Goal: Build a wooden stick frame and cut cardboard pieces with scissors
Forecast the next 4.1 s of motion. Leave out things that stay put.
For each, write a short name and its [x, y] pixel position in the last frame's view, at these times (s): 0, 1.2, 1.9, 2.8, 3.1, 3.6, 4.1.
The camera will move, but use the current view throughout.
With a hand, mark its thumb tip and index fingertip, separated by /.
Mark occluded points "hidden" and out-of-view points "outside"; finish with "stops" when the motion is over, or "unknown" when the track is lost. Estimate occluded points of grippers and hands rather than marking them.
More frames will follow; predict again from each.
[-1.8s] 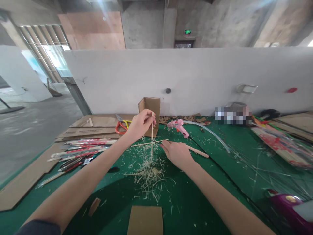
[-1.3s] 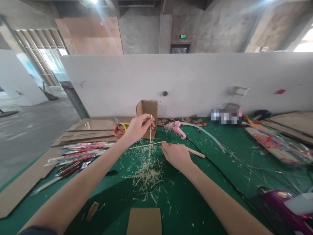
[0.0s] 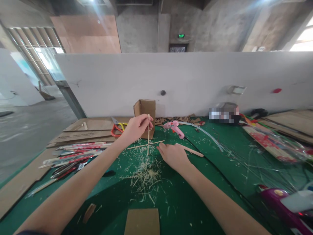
right hand: [159, 147]/[163, 149] [157, 147]/[161, 148] [157, 148]/[161, 149] [163, 147]/[160, 145] [159, 151]/[158, 151] [161, 150]/[158, 149] [161, 150]/[157, 148]

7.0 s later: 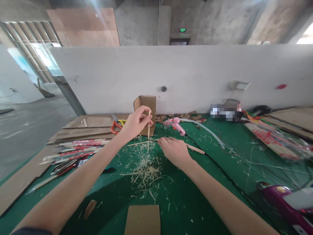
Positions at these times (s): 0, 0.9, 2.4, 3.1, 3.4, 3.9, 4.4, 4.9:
small craft knife: [155, 141] [156, 145] [155, 142] [153, 151] [154, 145] [153, 146] [152, 153] [153, 144]
right hand: [163, 144]/[163, 145] [163, 146]/[163, 147] [160, 145]/[161, 147] [157, 150]/[162, 152] [158, 147]/[161, 149] [157, 148]/[161, 149] [156, 153]/[160, 154] [158, 147]/[160, 148]

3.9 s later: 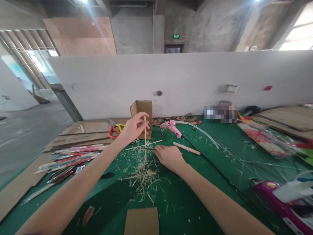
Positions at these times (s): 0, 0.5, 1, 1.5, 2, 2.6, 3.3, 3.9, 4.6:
small craft knife: [150, 149] [150, 156] [150, 147] [150, 154] [153, 146] [150, 151] [151, 147] [149, 153] [151, 149]

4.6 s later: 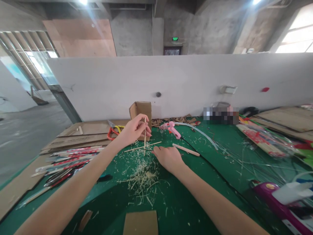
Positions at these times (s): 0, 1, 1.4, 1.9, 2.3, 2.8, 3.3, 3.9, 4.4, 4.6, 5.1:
small craft knife: [150, 151] [150, 152] [150, 153] [150, 153] [150, 153] [150, 153] [150, 150] [151, 152] [149, 153] [151, 144] [151, 148]
left hand: [147, 125]/[148, 123] [148, 124]/[148, 116] [148, 124]/[145, 117] [149, 125]/[145, 117] [149, 128]/[147, 117] stops
right hand: [154, 151]/[158, 152] [155, 152]/[159, 154] [155, 153]/[159, 155] [154, 153]/[159, 155] [155, 153]/[159, 155] [155, 152]/[159, 155] [155, 151]/[160, 154] [155, 152]/[161, 154] [154, 153]/[161, 155] [155, 145]/[161, 148] [154, 149]/[161, 152]

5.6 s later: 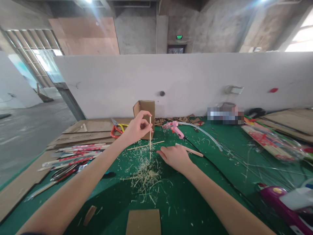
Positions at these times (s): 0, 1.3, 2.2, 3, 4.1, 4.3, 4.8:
small craft knife: [154, 151] [153, 148] [153, 144] [153, 144] [151, 151] [153, 147] [152, 151]
left hand: [152, 125]/[152, 118] [153, 127]/[153, 118] [152, 127]/[153, 118] [152, 123]/[153, 118] [151, 122]/[152, 123] stops
right hand: [159, 151]/[166, 154] [157, 150]/[163, 152] [158, 146]/[164, 148] [157, 145]/[162, 148] [156, 150]/[161, 152] stops

